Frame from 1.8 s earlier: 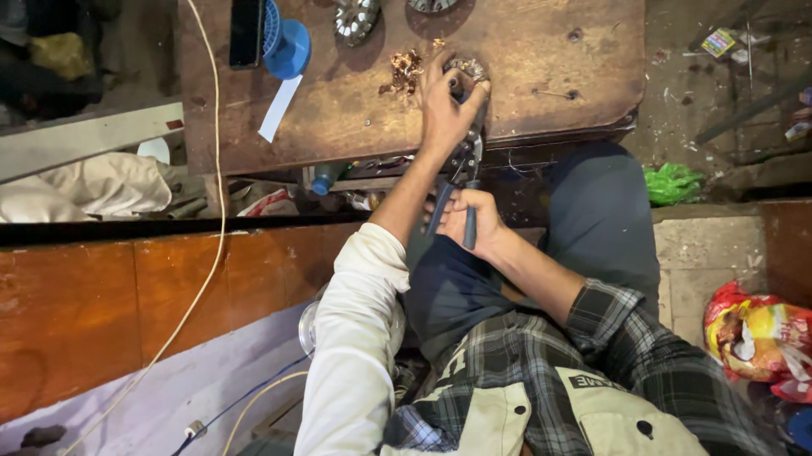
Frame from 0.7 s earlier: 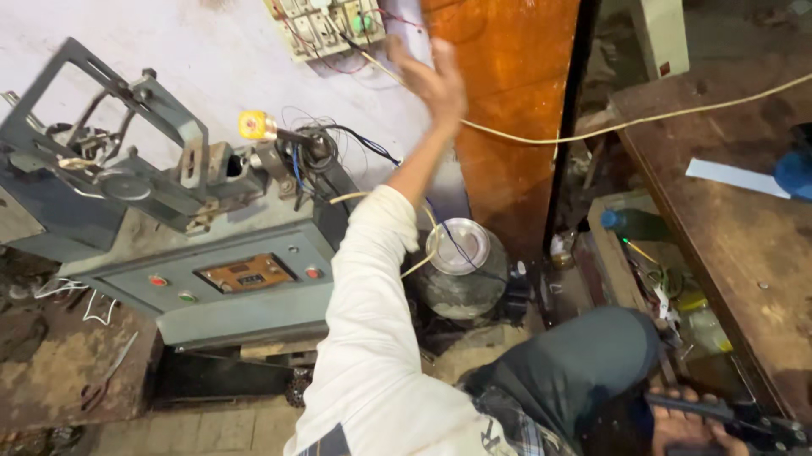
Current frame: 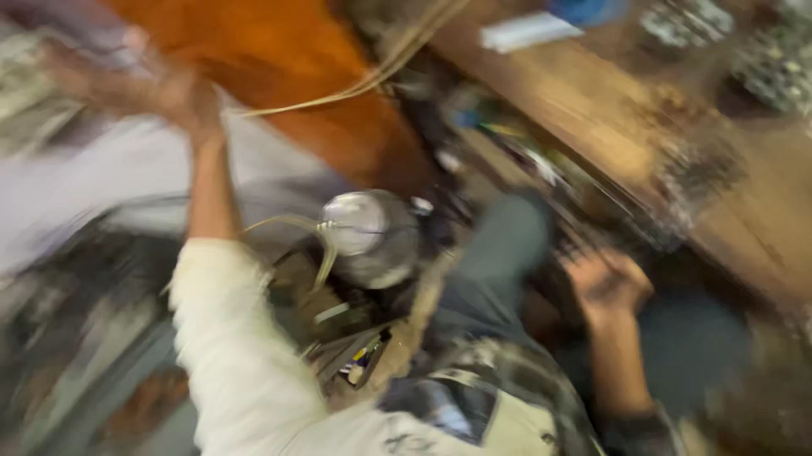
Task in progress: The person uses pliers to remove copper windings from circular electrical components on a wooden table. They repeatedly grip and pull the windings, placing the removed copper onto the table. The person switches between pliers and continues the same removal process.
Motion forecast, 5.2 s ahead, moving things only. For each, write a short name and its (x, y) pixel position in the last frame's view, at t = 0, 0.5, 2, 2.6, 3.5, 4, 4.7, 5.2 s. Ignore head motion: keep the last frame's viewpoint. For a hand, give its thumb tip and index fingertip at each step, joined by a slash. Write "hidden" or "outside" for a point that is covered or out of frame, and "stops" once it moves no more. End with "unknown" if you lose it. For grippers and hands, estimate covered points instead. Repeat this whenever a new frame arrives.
round motor stator with copper windings: (698, 175) (721, 170) (718, 181) (722, 180) (715, 180) stops
blue-handled metal snips: (628, 247) (635, 242) (639, 241) (628, 230) (632, 239) (623, 243) (644, 242) (639, 241)
left hand: (174, 14)/(85, 13) (705, 213)/(701, 185) (728, 191)/(717, 175) (729, 193)/(720, 178) (723, 193)/(711, 178) (722, 191)/(708, 177) stops
right hand: (620, 262)/(598, 242) (607, 261)/(595, 243) (600, 256)/(585, 242) (589, 239)/(574, 236) (594, 246)/(584, 244) (584, 256)/(571, 245) (612, 257)/(591, 241) (601, 255)/(594, 245)

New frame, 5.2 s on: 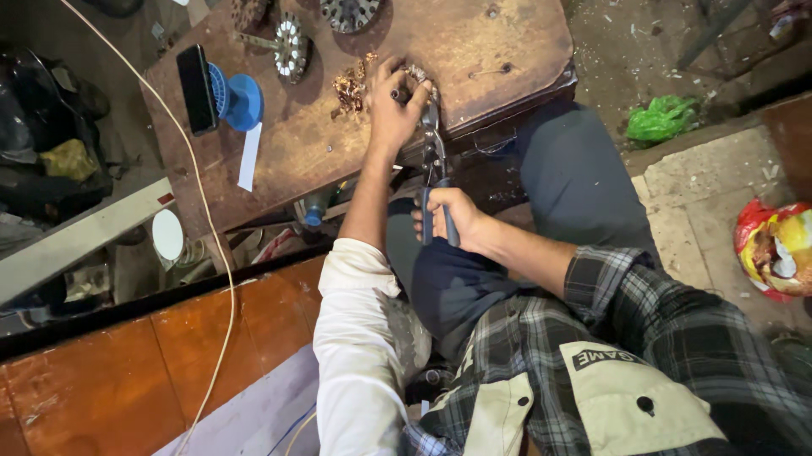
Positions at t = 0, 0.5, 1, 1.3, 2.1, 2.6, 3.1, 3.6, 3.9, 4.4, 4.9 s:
round motor stator with copper windings: (412, 91) (415, 93) (401, 100) (401, 100) (403, 93) (406, 86) (409, 82) (409, 83) (405, 81) (389, 102) (409, 80)
blue-handled metal snips: (434, 167) (450, 165) (477, 182) (467, 178) (476, 173) (458, 173) (460, 162) (477, 144) (484, 119) (514, 52) (475, 27)
left hand: (426, 86)/(411, 91) (423, 79)/(414, 86) (343, 25)/(345, 45) (356, 71)/(333, 59) (420, 109)/(404, 102) (409, 107)/(403, 104) (396, 91)/(396, 89) (385, 70)/(370, 50) (387, 62)/(368, 41) (393, 112)/(357, 99) (454, 80)/(365, 60)
right hand: (431, 203)/(423, 202) (442, 201)/(440, 204) (469, 216)/(465, 213) (465, 214)/(459, 206) (481, 213)/(467, 203) (474, 212)/(455, 211) (474, 198)/(456, 202) (496, 181)/(486, 186) (502, 166)/(506, 170) (510, 112)/(511, 84) (469, 43)/(491, 45)

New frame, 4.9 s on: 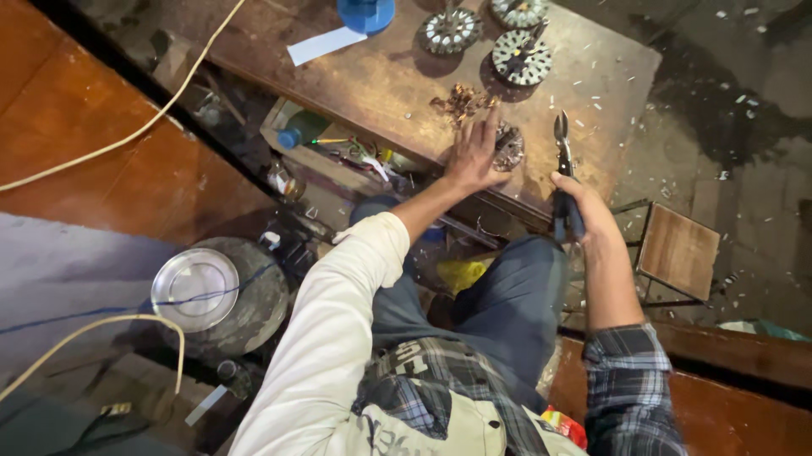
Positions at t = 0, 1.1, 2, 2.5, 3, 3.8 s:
round motor stator with copper windings: (502, 147) (522, 130) (524, 140) stops
blue-handled metal snips: (565, 171) (598, 192) (584, 172) (588, 176) (593, 179) (597, 177)
black smartphone: outside outside outside outside (387, 33) (383, 70)
left hand: (511, 176)/(491, 104) (537, 159)/(526, 97) (390, 24)/outside (375, 32)/outside (401, 78)/(343, 48) (406, 69)/(345, 54)
right hand: (556, 174)/(556, 186) (596, 186)/(586, 200) (590, 183)/(626, 183) (593, 187)/(621, 186) (594, 195)/(624, 191) (601, 185)/(631, 188)

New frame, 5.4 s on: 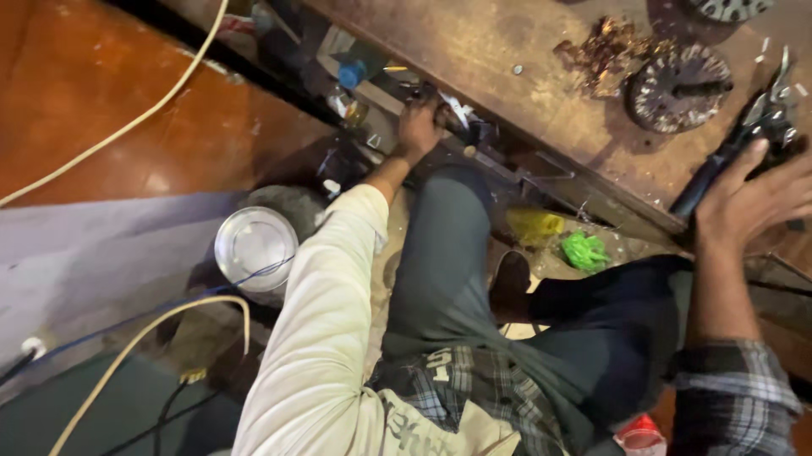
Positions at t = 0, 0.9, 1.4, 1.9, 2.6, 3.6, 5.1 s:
round motor stator with copper windings: (679, 89) (679, 89) (679, 89) (679, 89) (679, 89) (579, 81) (573, 144)
blue-handled metal snips: (759, 127) (723, 109) (736, 115) (717, 131) (693, 183) stops
red-handled pliers: hidden hidden hidden (392, 128) (545, 248) (497, 219) (527, 251)
left hand: (441, 118)/(438, 101) (447, 98)/(446, 80) (439, 85)/(433, 71) (395, 135)/(393, 141) (530, 299)/(527, 260) (597, 38)/(583, 56) (641, 139)/(629, 130)
right hand: (756, 153)/(807, 145) (711, 130)/(756, 121) (719, 131)/(772, 125) (702, 140)/(759, 132) (506, 249)/(507, 234) (468, 261)/(476, 252) (516, 288)/(536, 271)

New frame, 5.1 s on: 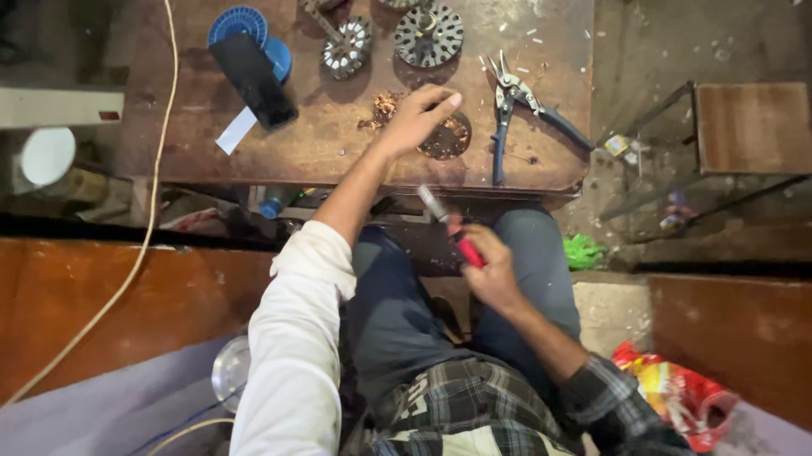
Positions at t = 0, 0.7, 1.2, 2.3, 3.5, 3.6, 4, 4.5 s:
round motor stator with copper windings: (444, 133) (465, 126) (472, 131) (468, 136) (467, 137) (470, 147) (460, 134) (451, 129)
red-handled pliers: (453, 228) (519, 139) (523, 112) (507, 218) (470, 178) (470, 188) (479, 202) (509, 137)
left hand: (457, 100)/(457, 99) (489, 97)/(486, 102) (495, 103)/(492, 110) (472, 97)/(468, 102) (473, 104)/(457, 124) (473, 109)/(459, 128) (467, 103)/(444, 123) (481, 152)/(426, 91)
right hand: (470, 263)/(467, 239) (559, 191)/(550, 151) (574, 137)/(548, 110) (521, 259)/(498, 224) (464, 225)/(477, 194) (456, 220)/(473, 185) (479, 245)/(470, 219) (508, 177)/(527, 131)

